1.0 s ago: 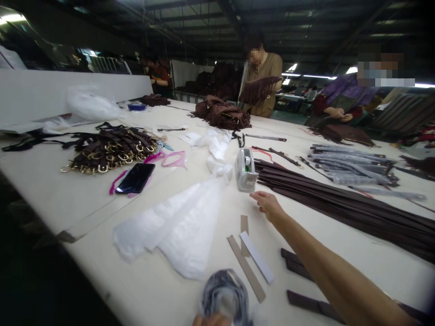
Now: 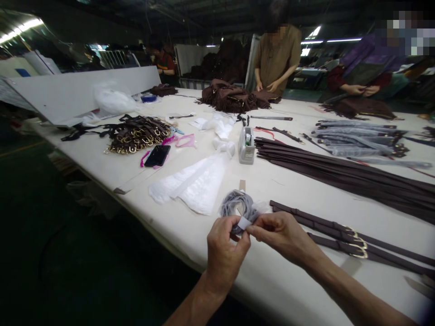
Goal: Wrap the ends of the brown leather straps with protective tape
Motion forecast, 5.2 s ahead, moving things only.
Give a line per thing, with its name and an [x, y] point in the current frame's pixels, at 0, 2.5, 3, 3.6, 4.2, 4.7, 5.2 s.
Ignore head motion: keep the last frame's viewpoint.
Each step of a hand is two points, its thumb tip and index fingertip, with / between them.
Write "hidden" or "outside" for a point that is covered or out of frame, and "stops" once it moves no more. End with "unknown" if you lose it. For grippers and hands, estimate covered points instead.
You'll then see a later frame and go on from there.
long translucent plastic sleeve: hidden hidden hidden hidden [208, 200] [210, 217] [192, 263]

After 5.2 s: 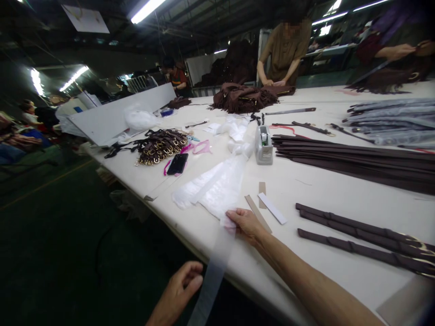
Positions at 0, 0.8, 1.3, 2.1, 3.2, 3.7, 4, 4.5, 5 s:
long translucent plastic sleeve: [216, 267] [215, 264] [176, 279] [226, 288] [275, 282] [286, 298] [285, 294] [289, 295] [299, 307]
brown leather strap with gold buckle: [387, 257] [387, 257] [387, 257] [387, 257] hidden hidden hidden [328, 301] [391, 278]
left hand: [207, 269]/[208, 260] [133, 217]/[145, 205] unknown
right hand: [227, 211]/[231, 216] [268, 304]/[283, 308] [264, 266]/[268, 266] [274, 266]/[281, 274] unknown

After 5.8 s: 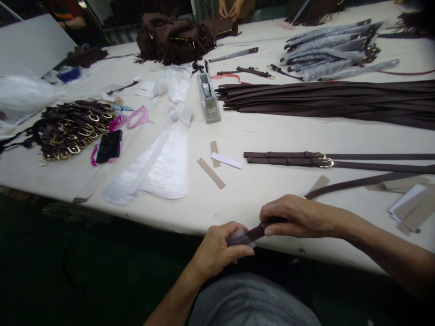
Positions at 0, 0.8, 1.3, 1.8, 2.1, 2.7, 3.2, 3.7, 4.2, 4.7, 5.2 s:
long translucent plastic sleeve: [237, 239] [233, 242] [231, 250] [235, 252] [230, 249] [229, 244] [230, 244] [228, 275] [234, 311] [234, 290] [236, 279]
brown leather strap with gold buckle: [307, 197] [297, 201] [291, 204] [289, 205] [310, 205] [294, 203] [293, 207] [292, 228] [298, 243] [314, 234] [298, 216]
left hand: [255, 253]/[250, 240] [251, 258]/[242, 250] [243, 268]/[238, 260] [255, 275]/[252, 255] [249, 270]/[242, 254] [250, 263]/[249, 226] [250, 267]/[244, 219] [253, 306]/[245, 245] outside [260, 315]/[241, 292] [260, 308]/[248, 276]
right hand: [267, 234]/[268, 230] [255, 245]/[248, 237] [254, 247]/[246, 247] [254, 255]/[249, 251] [265, 239]/[263, 235] [245, 241]/[238, 234] [245, 231]/[246, 232] [249, 258]/[249, 262] [258, 284]/[258, 287] [262, 270]/[278, 276] [254, 268]/[266, 270]

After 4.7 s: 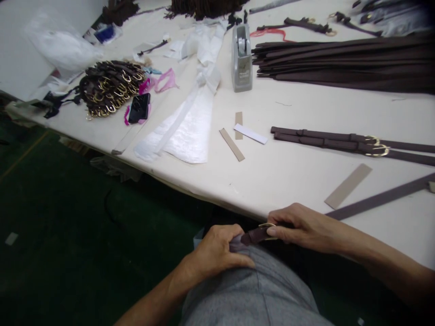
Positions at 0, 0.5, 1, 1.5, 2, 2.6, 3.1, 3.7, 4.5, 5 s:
long translucent plastic sleeve: [237, 244] [240, 235] [242, 238] [244, 224] [221, 203] [197, 217] [183, 218] [153, 218] [117, 219] [94, 236]
brown leather strap with gold buckle: [336, 215] [323, 192] [315, 205] [312, 192] [260, 187] [258, 172] [243, 182] [163, 155] [116, 211] [87, 219]
left hand: [258, 267]/[242, 248] [260, 261]/[252, 237] [265, 253]/[260, 233] [265, 241]/[260, 213] [246, 214]/[240, 194] [231, 206]/[228, 197] [241, 219]/[238, 185] [188, 155]/[197, 136] unknown
right hand: [268, 233]/[283, 243] [261, 227]/[273, 234] [254, 247]/[264, 255] [260, 228]/[257, 222] [267, 193]/[269, 192] [293, 166]/[293, 165] [268, 172]/[273, 174] [178, 145]/[181, 137] [90, 123]/[108, 150] [58, 133]/[115, 174]

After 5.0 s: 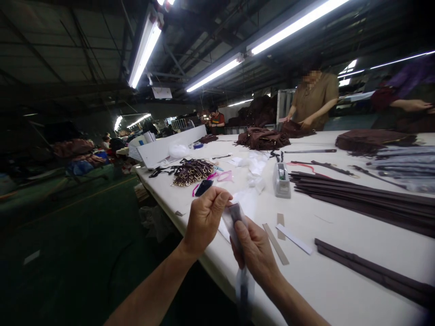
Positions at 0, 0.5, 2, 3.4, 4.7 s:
long translucent plastic sleeve: [243, 267] [246, 271] [214, 250] [195, 190] [225, 234]
brown leather strap with gold buckle: [241, 258] [245, 266] [214, 250] [195, 190] [225, 234]
left hand: [229, 196]/[231, 200] [235, 194]/[229, 197] [215, 267]/[229, 296] [177, 127]/[196, 122] [223, 209]/[241, 256]
right hand: [237, 223]/[237, 241] [238, 216]/[235, 237] [228, 239]/[217, 225] [193, 267]/[195, 232] [231, 238]/[227, 266]

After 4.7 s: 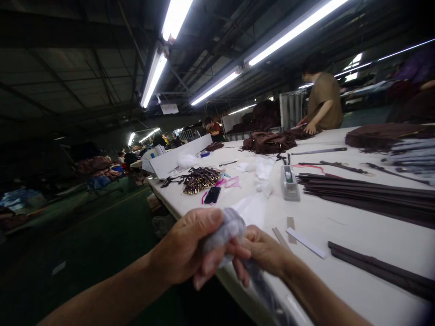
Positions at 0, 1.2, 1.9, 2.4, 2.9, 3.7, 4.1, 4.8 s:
long translucent plastic sleeve: [228, 231] [232, 234] [238, 230] [237, 223] [260, 256] [269, 270] [269, 278] [297, 287]
brown leather strap with gold buckle: [228, 231] [232, 234] [238, 230] [237, 223] [260, 256] [269, 270] [269, 278] [297, 287]
left hand: [223, 209]/[240, 246] [240, 250]/[230, 243] [223, 207]/[240, 226] [236, 211]/[244, 215] [266, 292]/[267, 274] [280, 301]/[277, 288] [278, 296]/[274, 300] outside/[311, 309]
right hand: [234, 236]/[234, 262] [257, 236]/[261, 238] [254, 234]/[244, 226] [243, 251]/[240, 268] [274, 262]/[283, 278] [279, 271]/[283, 283] [280, 278]/[286, 295] [323, 317]/[309, 296]

